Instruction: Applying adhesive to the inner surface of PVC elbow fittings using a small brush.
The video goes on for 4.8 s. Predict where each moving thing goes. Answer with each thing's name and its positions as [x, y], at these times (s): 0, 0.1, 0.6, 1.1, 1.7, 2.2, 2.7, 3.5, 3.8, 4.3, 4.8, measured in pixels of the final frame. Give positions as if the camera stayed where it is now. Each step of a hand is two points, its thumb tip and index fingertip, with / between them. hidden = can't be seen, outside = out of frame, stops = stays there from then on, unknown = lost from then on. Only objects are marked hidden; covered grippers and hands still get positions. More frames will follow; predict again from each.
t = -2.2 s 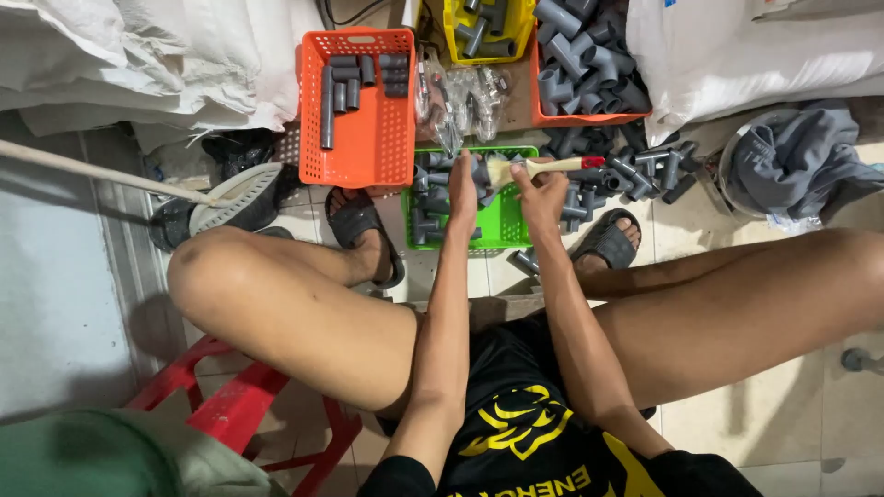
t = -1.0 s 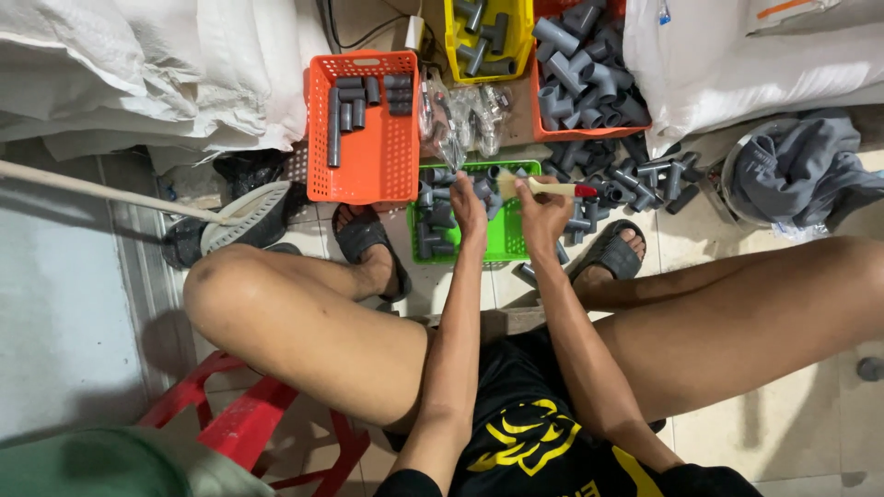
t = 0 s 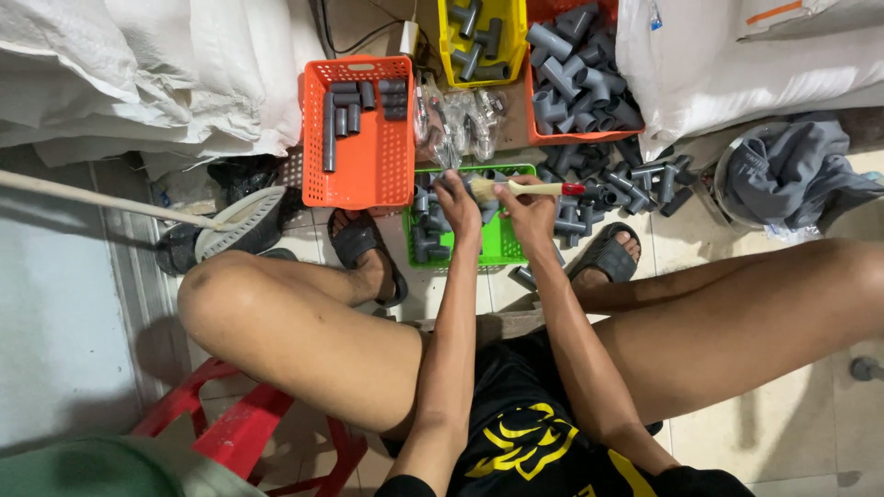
small paintbrush with red-tipped handle: [528, 188] [542, 189] [540, 187] [556, 185] [540, 192] [527, 186] [542, 185] [542, 186] [538, 190] [518, 196] [551, 182]
gray PVC tee fitting: [477, 199] [474, 190] [473, 186] [482, 194] [478, 173] [474, 205] [473, 190] [462, 190] [476, 189] [457, 191] [485, 201]
left hand: [449, 169]/[452, 171] [455, 171]/[463, 172] [497, 170]/[467, 168] [475, 183]/[479, 183] [457, 176]/[470, 175] [467, 174]/[466, 182] [484, 170]/[474, 179] [465, 162]/[466, 174] [457, 167]/[475, 184] [437, 171]/[459, 180] [467, 176]/[486, 189]
right hand: [495, 186]/[508, 181] [510, 182]/[521, 180] [500, 185]/[511, 185] [525, 176]/[533, 179] [510, 181]/[517, 181] [499, 193]/[505, 192] [509, 182]/[514, 180] [510, 184]/[518, 181] [508, 186]/[518, 184] [489, 203]/[493, 199] [516, 180]/[521, 180]

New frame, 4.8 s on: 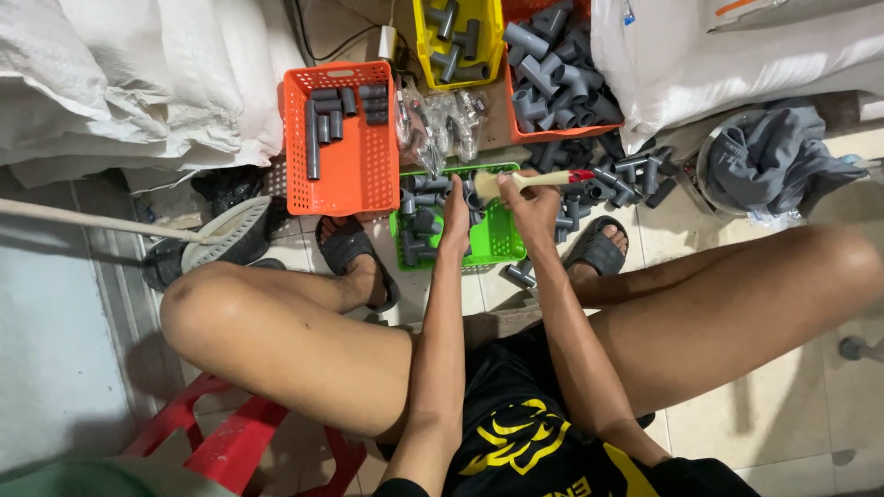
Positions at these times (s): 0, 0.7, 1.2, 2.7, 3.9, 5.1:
small paintbrush with red-tipped handle: [535, 179] [540, 192] [566, 196] [541, 215] [526, 201] [523, 185]
gray PVC tee fitting: [471, 202] [480, 192] [545, 111] hidden hidden hidden
gray PVC tee fitting: hidden hidden hidden [480, 211] [479, 209] [461, 186]
left hand: [452, 177]/[471, 190] [475, 179]/[467, 188] [549, 105]/[541, 100] [480, 235]/[471, 202] [502, 225]/[482, 198] [457, 170]/[465, 171]
right hand: [500, 179]/[505, 179] [519, 195]/[517, 190] [540, 196]/[540, 195] [522, 224]/[521, 220] [507, 200]/[509, 191] [492, 183]/[495, 170]

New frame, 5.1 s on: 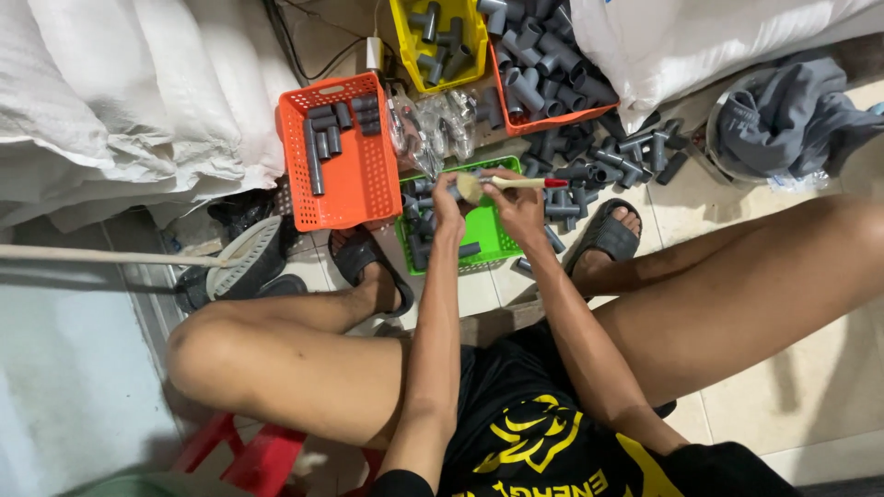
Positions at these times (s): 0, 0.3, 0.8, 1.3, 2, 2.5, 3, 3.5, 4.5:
small paintbrush with red-tipped handle: [511, 184] [519, 188] [513, 186] [517, 199] [496, 214] [520, 204] [515, 193] [529, 191] [528, 193]
gray PVC tee fitting: [459, 189] [471, 186] [464, 194] [452, 182] [452, 187] [456, 190] [464, 187] [465, 177] [470, 164]
left hand: [452, 174]/[461, 174] [470, 167]/[472, 174] [463, 164]/[475, 177] [440, 165]/[461, 179] [443, 162]/[453, 171] [449, 187]/[459, 167] [463, 172]/[470, 165] [464, 162]/[469, 169] [481, 163]/[477, 167]
right hand: [481, 185]/[482, 173] [500, 176]/[497, 168] [481, 187]/[481, 172] [478, 193]/[481, 187] [467, 205]/[470, 198] [493, 191]/[499, 188] [481, 186]/[487, 176] [498, 178]/[505, 173] [499, 174]/[507, 169]

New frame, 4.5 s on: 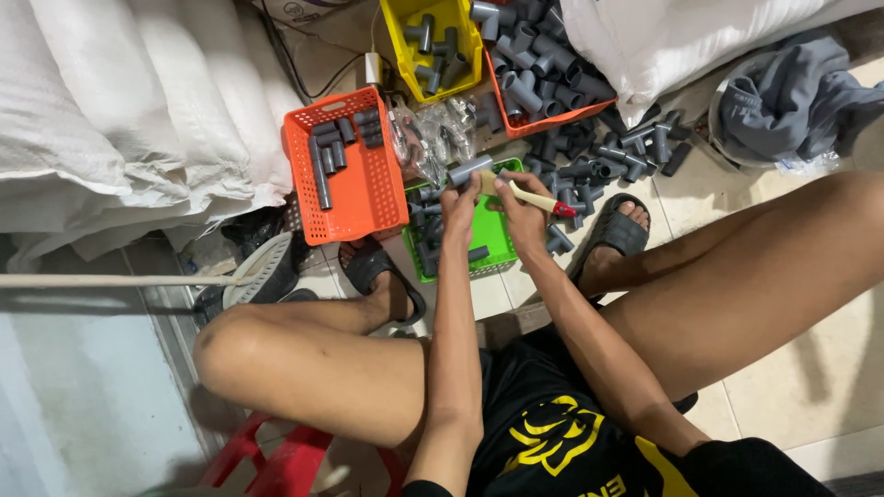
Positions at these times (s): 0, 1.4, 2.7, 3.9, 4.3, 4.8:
small paintbrush with red-tipped handle: [526, 196] [527, 189] [523, 194] [513, 196] stops
gray PVC tee fitting: [468, 171] [466, 202] [485, 198] [464, 196] [469, 198] [465, 187]
left hand: [479, 169]/[476, 174] [473, 207]/[470, 192] [476, 184]/[485, 184] [466, 162]/[464, 163] [454, 168]/[474, 180] [448, 180]/[459, 191]
right hand: [497, 180]/[504, 174] [498, 177]/[505, 176] [499, 179]/[501, 174] [469, 207]/[473, 189] [475, 196]/[479, 183] [478, 202]/[478, 191]

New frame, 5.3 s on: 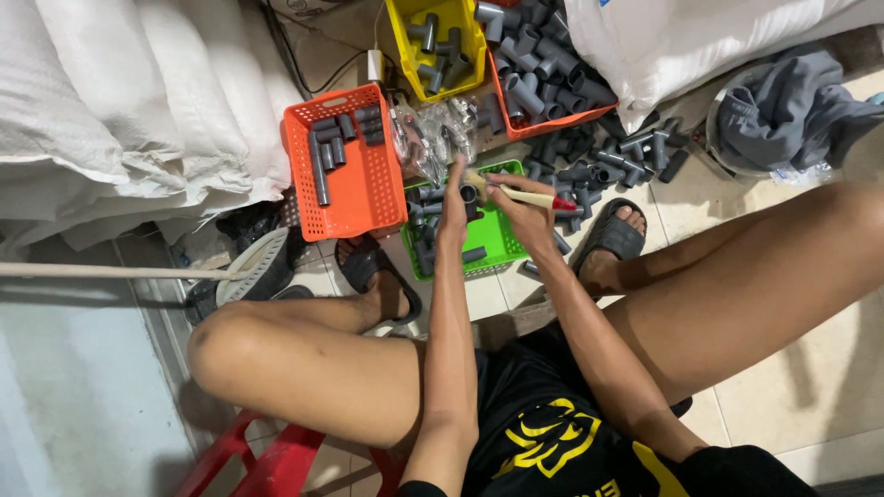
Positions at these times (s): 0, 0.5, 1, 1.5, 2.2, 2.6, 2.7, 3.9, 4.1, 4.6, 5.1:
small paintbrush with red-tipped handle: [519, 195] [520, 196] [536, 189] [525, 194] [508, 192] [502, 198] [509, 189] [505, 191] [495, 208] stops
gray PVC tee fitting: [468, 196] [469, 183] [476, 179] [481, 200] [458, 189] [460, 184] [461, 189] [476, 202] [465, 205] [469, 211] [459, 203]
left hand: [457, 147]/[476, 174] [474, 173]/[483, 171] [472, 154]/[487, 167] [489, 169]/[491, 183] [453, 174]/[453, 188] [445, 180]/[458, 199] [443, 182]/[461, 200] [460, 188]/[473, 201] [456, 196]/[460, 201] [445, 176]/[458, 191] [452, 187]/[457, 197]
right hand: [483, 189]/[488, 178] [480, 195]/[483, 186] [502, 174]/[512, 165] [485, 191]/[491, 184] [477, 187]/[481, 180] [473, 201]/[473, 190] [478, 181]/[481, 173] [481, 189]/[481, 179] [471, 212]/[469, 202] [472, 202]/[468, 195] [466, 209]/[464, 198]

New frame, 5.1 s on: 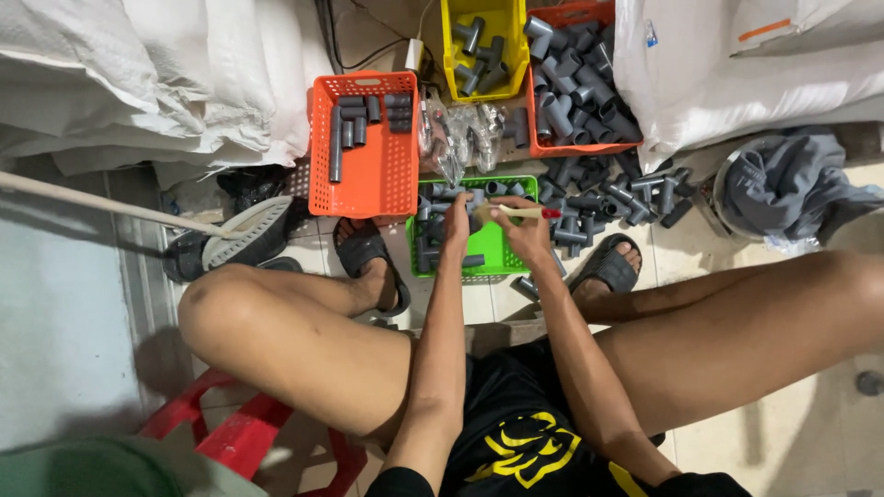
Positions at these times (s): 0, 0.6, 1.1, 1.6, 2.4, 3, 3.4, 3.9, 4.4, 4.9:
small paintbrush with red-tipped handle: [517, 213] [518, 218] [510, 217] [521, 209] [540, 191] [528, 201] [530, 211] [522, 214] [535, 209] [530, 213]
left hand: [472, 189]/[473, 200] [467, 177]/[467, 192] [486, 186]/[479, 194] [478, 179]/[475, 190] [510, 190]/[494, 198] [472, 170]/[481, 187] [470, 167]/[480, 169] [465, 176]/[466, 183] [497, 191]/[467, 179] [491, 173]/[493, 193]
right hand: [489, 212]/[489, 201] [490, 228]/[488, 217] [486, 214]/[486, 204] [499, 208]/[500, 202] [513, 185]/[517, 177] [498, 205]/[501, 194] [498, 206]/[503, 195] [496, 217]/[490, 207] [505, 211]/[501, 206] [503, 217]/[500, 209]

